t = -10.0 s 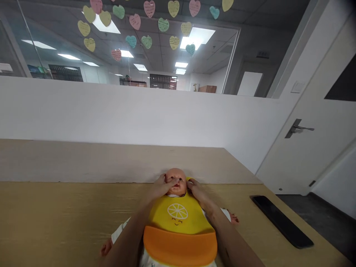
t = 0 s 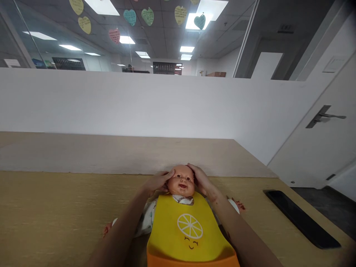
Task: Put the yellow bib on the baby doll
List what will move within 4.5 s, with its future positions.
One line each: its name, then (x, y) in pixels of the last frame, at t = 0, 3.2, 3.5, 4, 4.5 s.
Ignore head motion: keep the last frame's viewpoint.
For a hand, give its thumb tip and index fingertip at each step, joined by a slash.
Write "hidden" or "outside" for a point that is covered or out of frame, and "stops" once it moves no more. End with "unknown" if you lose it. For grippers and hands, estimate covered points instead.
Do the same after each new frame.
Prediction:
yellow bib with orange pocket: (189, 234) (189, 252) outside hidden hidden
baby doll in white pajamas: (182, 189) (186, 193) outside hidden hidden
left hand: (175, 170)/(177, 178) (179, 186)/(181, 191) outside/(173, 233) unknown
right hand: (187, 164)/(185, 168) (198, 184)/(188, 189) (226, 260)/(202, 234) unknown

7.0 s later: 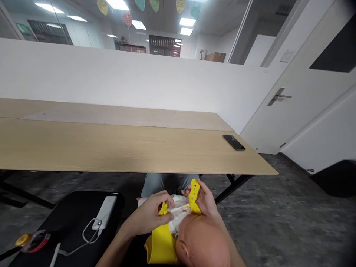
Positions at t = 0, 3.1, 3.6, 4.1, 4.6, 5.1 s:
yellow bib with orange pocket: (163, 242) (182, 161) (182, 160) (180, 155) (176, 151) (177, 151)
baby doll in white pajamas: (195, 239) (177, 135) (177, 133) (176, 129) stops
left hand: (169, 215)/(174, 211) (175, 137)/(173, 140) (173, 136)/(173, 139) (170, 128)/(166, 132) (166, 128)/(163, 128) unknown
right hand: (197, 179)/(193, 187) (182, 141)/(182, 142) (181, 139)/(180, 140) (190, 114)/(187, 118) (194, 117)/(196, 117) (183, 134)/(188, 137)

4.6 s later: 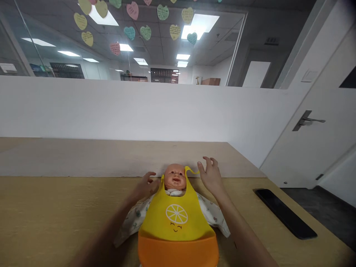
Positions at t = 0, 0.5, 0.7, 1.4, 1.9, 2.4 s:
yellow bib with orange pocket: (177, 226) (179, 227) (178, 227) (176, 216) stops
right hand: (202, 162)/(204, 158) (188, 190)/(196, 195) (191, 191)/(195, 190) (197, 182)/(193, 180) (193, 185)/(192, 189) (191, 178)/(190, 181)

